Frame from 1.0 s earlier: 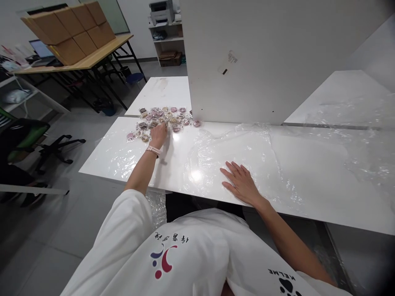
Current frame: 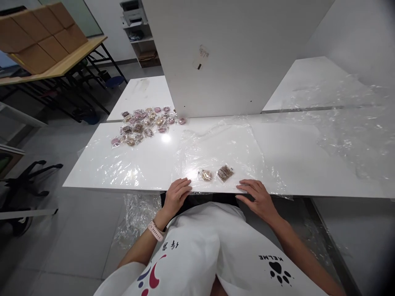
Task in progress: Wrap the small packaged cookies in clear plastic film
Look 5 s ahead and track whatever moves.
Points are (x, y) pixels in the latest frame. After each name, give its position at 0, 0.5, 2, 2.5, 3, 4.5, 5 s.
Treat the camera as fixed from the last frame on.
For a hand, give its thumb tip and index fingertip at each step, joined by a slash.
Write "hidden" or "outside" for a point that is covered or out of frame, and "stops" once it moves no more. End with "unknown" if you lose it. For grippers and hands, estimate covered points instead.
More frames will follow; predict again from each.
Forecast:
square brown packaged cookie: (225, 173) (225, 173) (224, 176) (221, 175) (222, 167) (224, 163) (226, 161)
golden packaged cookie: (207, 175) (207, 175) (209, 177) (205, 171) (202, 166) (201, 163) (202, 160)
left hand: (188, 192)/(192, 190) (188, 174)/(187, 179) (213, 176)/(211, 178) (207, 183)/(213, 178) (203, 163)/(201, 166) (201, 158)/(197, 155) (197, 154)/(194, 156)
right hand: (240, 194)/(236, 188) (237, 190)/(236, 184) (230, 173)/(233, 179) (231, 179)/(221, 175) (227, 164)/(225, 168) (230, 160)/(230, 154) (227, 155)/(229, 159)

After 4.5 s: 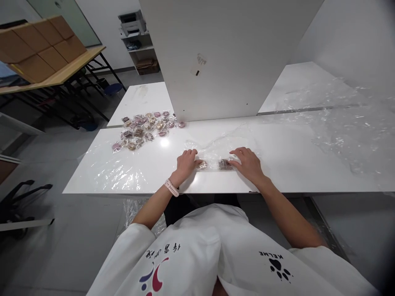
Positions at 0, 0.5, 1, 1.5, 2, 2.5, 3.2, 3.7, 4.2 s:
clear plastic film sheet: (219, 155) (219, 156) (220, 156) (210, 155) (211, 156) (228, 152) (234, 151) (263, 132) (263, 110)
square brown packaged cookie: (225, 164) (226, 162) (228, 161) (224, 159) hidden hidden (233, 150) (264, 132) hidden
left hand: (202, 160)/(198, 157) (198, 156)/(195, 159) (230, 180)/(228, 160) (229, 177)/(225, 161) (188, 164)/(187, 161) (221, 169)/(234, 164) (233, 149)/(226, 150) (216, 152)/(213, 142) (217, 152)/(214, 141)
right hand: (230, 161)/(230, 156) (228, 156)/(229, 160) (245, 156)/(244, 155) (225, 152)/(225, 153) (222, 169)/(216, 160) (224, 169)/(222, 172) (240, 146)/(241, 141) (265, 124)/(264, 119) (258, 103)/(265, 97)

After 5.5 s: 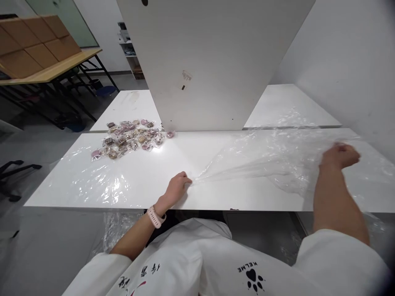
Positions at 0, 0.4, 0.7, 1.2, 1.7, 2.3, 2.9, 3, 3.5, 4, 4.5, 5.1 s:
clear plastic film sheet: (272, 160) (239, 167) (245, 167) (243, 165) (235, 168) (233, 172) (195, 170) (193, 170) (190, 175) (187, 175) stops
round pink packaged cookie: hidden hidden hidden hidden hidden hidden hidden hidden hidden hidden (139, 147) (182, 172)
left hand: (183, 185)/(193, 185) (134, 190)/(141, 181) (199, 167)/(200, 157) (202, 178)/(201, 171) (179, 177)/(176, 175) (189, 159)/(186, 160) (150, 169)/(147, 168) (147, 168)/(145, 165) (217, 236)/(224, 212) (160, 145)/(155, 139) (148, 147)/(143, 147) (181, 175)/(179, 174)

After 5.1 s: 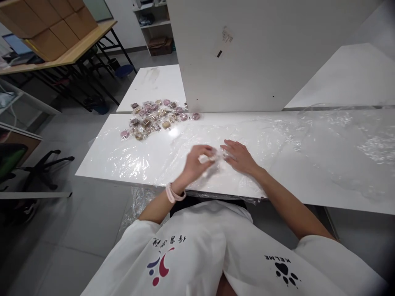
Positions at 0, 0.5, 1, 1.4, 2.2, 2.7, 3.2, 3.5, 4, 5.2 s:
clear plastic film sheet: (219, 158) (219, 158) (219, 158) (223, 160) (227, 152) (225, 152) (225, 151) (226, 152) (217, 149) (240, 153)
round pink packaged cookie: (211, 155) (218, 163) (218, 165) (218, 165) (220, 163) (216, 165) (217, 160) (218, 156) (217, 154) (234, 162)
round beige packaged cookie: (217, 156) (224, 178) (240, 174) (240, 174) (239, 171) (238, 167) (239, 163) (236, 159) (234, 158) (243, 164)
left hand: (212, 158)/(209, 157) (221, 187)/(222, 165) (196, 198)/(203, 187) (191, 184)/(193, 183) (217, 176)/(226, 161) (216, 161)/(212, 157) (216, 158)/(215, 157) (213, 147)/(215, 144) (191, 153)/(181, 149) (227, 163)/(234, 163)
right hand: (226, 154)/(221, 145) (230, 187)/(221, 180) (254, 203)/(246, 190) (247, 192)/(241, 191) (242, 182)/(236, 168) (244, 164)/(243, 163) (248, 166)/(243, 165) (243, 155)/(246, 160) (238, 159)/(231, 154) (253, 163)/(250, 158)

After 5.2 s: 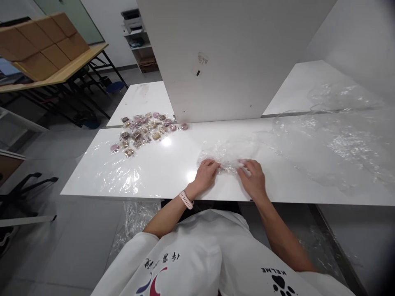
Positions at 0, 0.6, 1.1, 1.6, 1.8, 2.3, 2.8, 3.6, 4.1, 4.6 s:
clear plastic film sheet: (227, 158) (214, 158) (220, 159) (217, 155) (215, 154) (287, 119) (275, 106) hidden hidden hidden
round pink packaged cookie: (222, 167) (211, 163) (218, 160) (216, 158) (214, 156) (282, 125) hidden hidden hidden hidden
clear plastic film sheet: hidden hidden hidden hidden hidden hidden hidden (238, 170) (218, 172) (222, 173)
left hand: (216, 169)/(223, 168) (203, 178)/(211, 167) (214, 164)/(219, 158) (220, 153)/(218, 150) (212, 144)/(216, 142) (207, 151)/(206, 143) (207, 151)/(206, 143) (216, 160)/(216, 149) (190, 178)/(187, 163) (188, 177)/(189, 165)
right hand: (239, 167)/(236, 163) (216, 168)/(207, 163) (219, 163)/(212, 153) (219, 162)/(214, 150) (218, 164)/(212, 152) (290, 115)/(295, 111) (266, 112)/(274, 99) (203, 220)/(193, 207) (270, 177)/(266, 178) (255, 143)/(252, 137)

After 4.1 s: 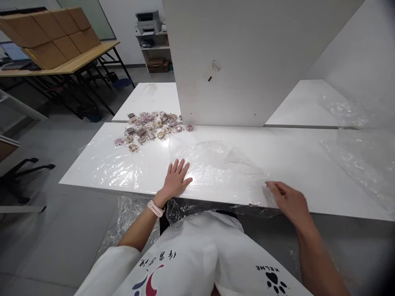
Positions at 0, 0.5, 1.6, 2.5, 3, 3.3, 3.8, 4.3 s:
clear plastic film sheet: (219, 174) (223, 175) (218, 170) (218, 170) (218, 170) (218, 170) (218, 170) (227, 166)
golden packaged cookie: hidden hidden (139, 145) (128, 139) (137, 155) (156, 151) (212, 178) (213, 177)
square brown packaged cookie: (133, 148) (133, 148) hidden (128, 138) (145, 146) (156, 151) (222, 178) (224, 177)
left hand: (191, 178)/(189, 163) (190, 177)/(191, 165) (150, 148)/(148, 137) (133, 138)/(125, 133) (144, 155)/(144, 152) (160, 151)/(161, 147) (217, 207)/(218, 179) (191, 202)/(191, 210)
right hand: (268, 183)/(265, 184) (256, 150)/(254, 144) (234, 162)/(233, 155) (233, 162)/(233, 156) (234, 161)/(233, 155) (234, 158)/(236, 150) (239, 160)/(239, 149) (222, 179)/(217, 173)

